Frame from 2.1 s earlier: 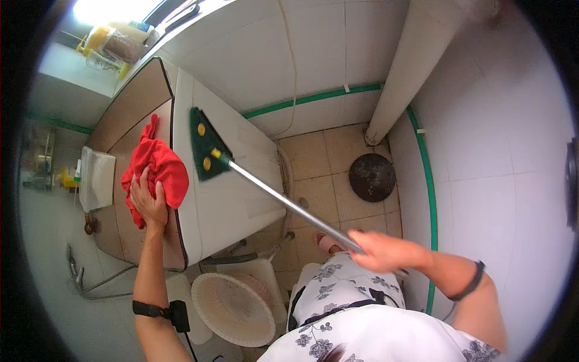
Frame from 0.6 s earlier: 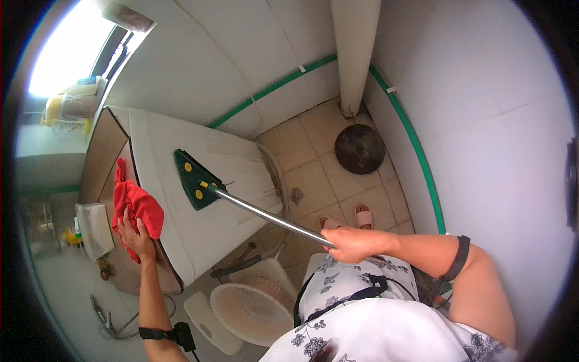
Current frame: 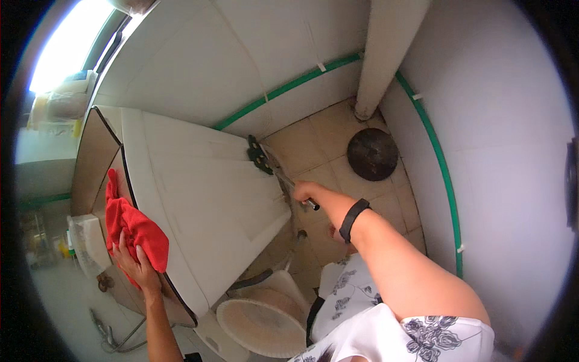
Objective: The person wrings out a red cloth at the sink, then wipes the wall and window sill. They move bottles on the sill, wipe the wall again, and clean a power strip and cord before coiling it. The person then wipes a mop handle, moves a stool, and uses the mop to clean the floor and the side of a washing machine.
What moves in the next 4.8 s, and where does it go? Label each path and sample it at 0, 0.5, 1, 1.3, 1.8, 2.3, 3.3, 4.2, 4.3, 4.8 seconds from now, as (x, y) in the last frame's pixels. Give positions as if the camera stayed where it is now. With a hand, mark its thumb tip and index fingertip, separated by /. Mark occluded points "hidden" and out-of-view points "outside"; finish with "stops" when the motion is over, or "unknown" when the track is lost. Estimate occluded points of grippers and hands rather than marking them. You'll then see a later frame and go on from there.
green triangular mop with metal handle: (279, 174) (282, 178) (297, 218) (298, 209) (300, 213) (292, 237) (270, 255) (311, 290) (307, 289) (263, 337)
left hand: (135, 246)/(122, 231) (136, 250)/(121, 234) (138, 248)/(123, 232) (137, 245)/(122, 230) (136, 244)/(122, 229) (135, 237)/(121, 224) (161, 233)/(136, 220) (207, 305)/(190, 305) (235, 308)/(223, 306) (300, 318)/(301, 316)
right hand: (300, 198)/(302, 202) (304, 206)/(307, 206) (332, 243)/(336, 244) (324, 231)/(332, 230) (322, 231)/(328, 231) (365, 261)/(364, 256) (350, 269)/(351, 266) (412, 283)/(415, 278) (418, 279)/(423, 273) (331, 308)/(325, 300)

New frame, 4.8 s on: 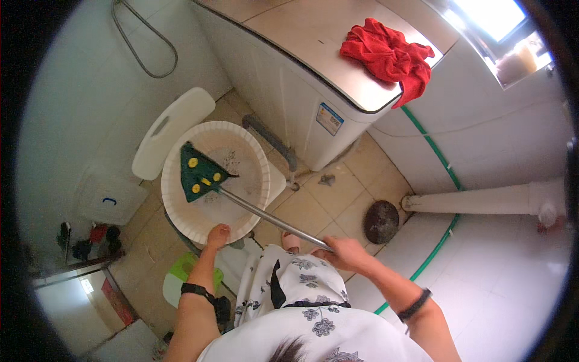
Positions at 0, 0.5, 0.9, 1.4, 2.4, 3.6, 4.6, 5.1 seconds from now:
green triangular mop with metal handle: (249, 207) (212, 213) (203, 207) stops
small gray scouring cloth: (327, 180) (327, 180) (327, 180) (327, 180) (326, 178) (389, 129) (373, 129) (371, 133)
left hand: (227, 230)/(228, 229) (228, 239)/(224, 233) (234, 262)/(232, 255) (313, 257)/(315, 257) (316, 191)/(316, 188) (351, 142)/(327, 143) stops
right hand: (325, 255)/(325, 245) (257, 252)/(255, 246) (359, 275)/(363, 274) (374, 263)/(369, 257) (322, 186)/(320, 181) (377, 119)/(381, 116) (365, 124)/(368, 123) (364, 124)/(364, 123)

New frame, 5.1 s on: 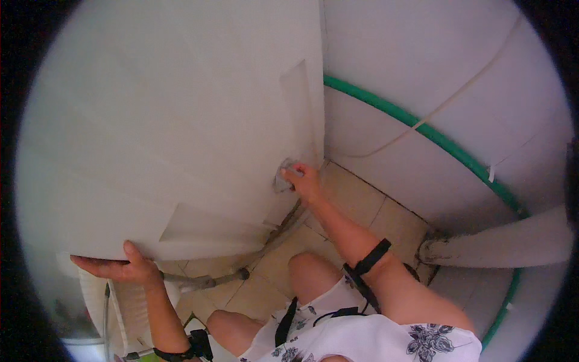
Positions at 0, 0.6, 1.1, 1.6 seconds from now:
small gray scouring cloth: (285, 176) (284, 178) (192, 161) (146, 83)
left hand: (125, 241)/(74, 253) (129, 238)/(77, 253) (138, 238)/(85, 251) (142, 236)/(88, 250)
right hand: (276, 163)/(283, 162) (279, 167)/(284, 168) (177, 165)/(163, 122) (130, 99)/(127, 23)

